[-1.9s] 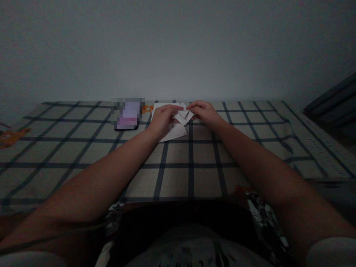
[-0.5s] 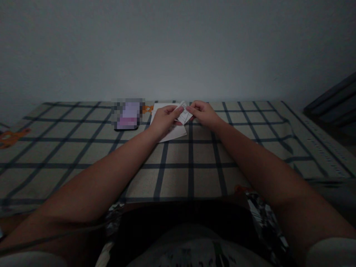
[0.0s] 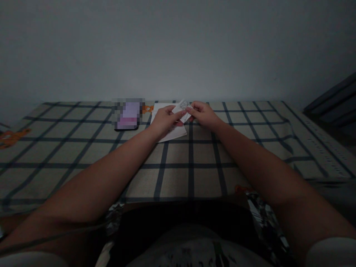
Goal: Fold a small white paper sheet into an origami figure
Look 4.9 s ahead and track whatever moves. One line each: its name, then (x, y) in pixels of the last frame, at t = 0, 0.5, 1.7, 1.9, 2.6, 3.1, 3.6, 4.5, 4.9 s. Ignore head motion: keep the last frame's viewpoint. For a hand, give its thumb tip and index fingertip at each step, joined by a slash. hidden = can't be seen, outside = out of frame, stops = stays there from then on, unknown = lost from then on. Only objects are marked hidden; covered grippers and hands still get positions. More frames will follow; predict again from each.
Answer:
folded white origami paper: (183, 110) (183, 108) (181, 105) (180, 103) (179, 113) (179, 115) (178, 117) (179, 117) (182, 116)
left hand: (188, 112)/(185, 112) (188, 115)/(186, 113) (180, 104)/(177, 106) (179, 105)/(174, 103) (179, 103)/(182, 104) (177, 101)/(181, 104) (175, 100)/(183, 104) (183, 113)/(183, 104) (185, 115)/(183, 101)
right hand: (182, 107)/(189, 114) (182, 107)/(188, 113) (181, 114)/(184, 113) (182, 112)/(188, 114) (180, 125)/(182, 120) (179, 126)/(179, 116) (181, 119)/(180, 115) (185, 113)/(184, 114) (187, 112)/(189, 112)

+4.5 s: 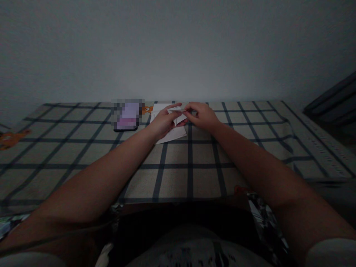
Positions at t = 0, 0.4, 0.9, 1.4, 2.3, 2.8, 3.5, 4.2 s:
left hand: (183, 113)/(182, 104) (184, 115)/(183, 102) (183, 109)/(181, 116) (182, 107)/(180, 110) (179, 112)/(180, 114) (178, 108)/(177, 109) unknown
right hand: (184, 113)/(184, 114) (186, 112)/(188, 113) (185, 111)/(186, 109) (186, 104)/(185, 109) (184, 112)/(188, 116) (184, 105)/(183, 109) (183, 108)/(183, 111) (183, 110)/(182, 109)

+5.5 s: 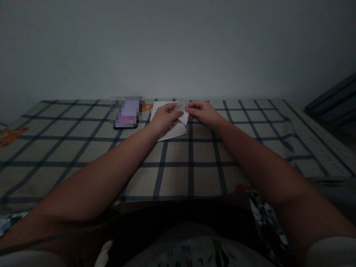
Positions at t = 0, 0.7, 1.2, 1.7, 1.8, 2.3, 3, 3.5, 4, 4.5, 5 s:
left hand: (185, 113)/(184, 108) (184, 117)/(181, 102) (184, 110)/(182, 106) (185, 107)/(181, 109) (184, 106)/(181, 109) (183, 104)/(179, 107) (181, 102)/(180, 102) (185, 113)/(183, 109) (185, 114)/(182, 109) (184, 111)/(182, 112) (185, 110)/(182, 111)
right hand: (183, 110)/(184, 110) (182, 113)/(184, 112) (182, 111)/(187, 113) (183, 114)/(187, 116) (182, 115)/(187, 116) (182, 116)/(186, 117) (182, 114)/(186, 115) (183, 109)/(187, 110) (182, 110)/(185, 111) (183, 109)/(186, 110) (181, 110)/(183, 107)

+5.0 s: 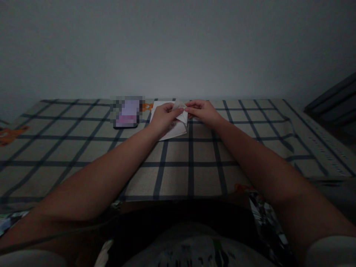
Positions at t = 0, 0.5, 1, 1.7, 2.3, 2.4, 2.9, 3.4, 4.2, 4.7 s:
left hand: (186, 110)/(182, 111) (184, 109)/(177, 101) (183, 109)/(177, 101) (182, 106)/(175, 98) (181, 102)/(172, 96) (181, 102)/(172, 96) (184, 109)/(179, 103) (184, 111)/(180, 110) (180, 116)/(182, 110) (181, 107)/(185, 110)
right hand: (182, 110)/(183, 107) (182, 107)/(186, 114) (181, 110)/(186, 117) (180, 113)/(186, 119) (180, 115)/(185, 121) (181, 115)/(186, 122) (183, 106)/(185, 105) (183, 109)/(185, 109) (185, 111)/(187, 108) (187, 104)/(190, 108)

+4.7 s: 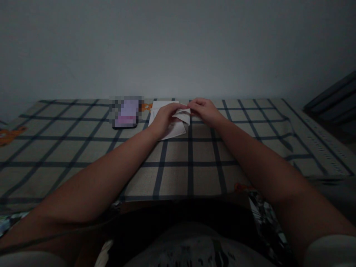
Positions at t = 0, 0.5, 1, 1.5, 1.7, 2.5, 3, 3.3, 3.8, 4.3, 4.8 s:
folded white origami paper: (183, 116) (181, 114) (180, 113) (178, 112) (177, 111) (176, 112) (175, 112) (177, 110) (178, 115) (181, 108) (185, 107)
left hand: (181, 107)/(185, 109) (182, 111)/(179, 102) (182, 109)/(178, 112) unknown
right hand: (186, 104)/(189, 108) (182, 108)/(184, 104) (181, 111)/(184, 115) (180, 116)/(183, 119) (180, 117)/(182, 120) (180, 117)/(183, 124) (179, 115)/(183, 123) (181, 113)/(185, 119) (182, 114)/(183, 107) (183, 105)/(188, 108) (186, 103)/(192, 105)

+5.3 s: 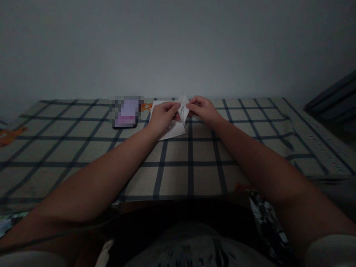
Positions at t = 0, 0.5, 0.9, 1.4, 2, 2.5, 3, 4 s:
folded white origami paper: (184, 108) (184, 113) (185, 115) (186, 116) (182, 116) (182, 116) (183, 117) (182, 118)
left hand: (183, 102)/(182, 109) (184, 107)/(182, 114) (184, 109)/(184, 113) (185, 110)/(184, 114) (182, 107)/(182, 113) stops
right hand: (182, 104)/(190, 106) (182, 105)/(186, 108) (183, 105)/(187, 108) (184, 101)/(188, 108) (183, 102)/(187, 108) (183, 104)/(186, 108) (183, 106)/(186, 110) (181, 109)/(187, 115)

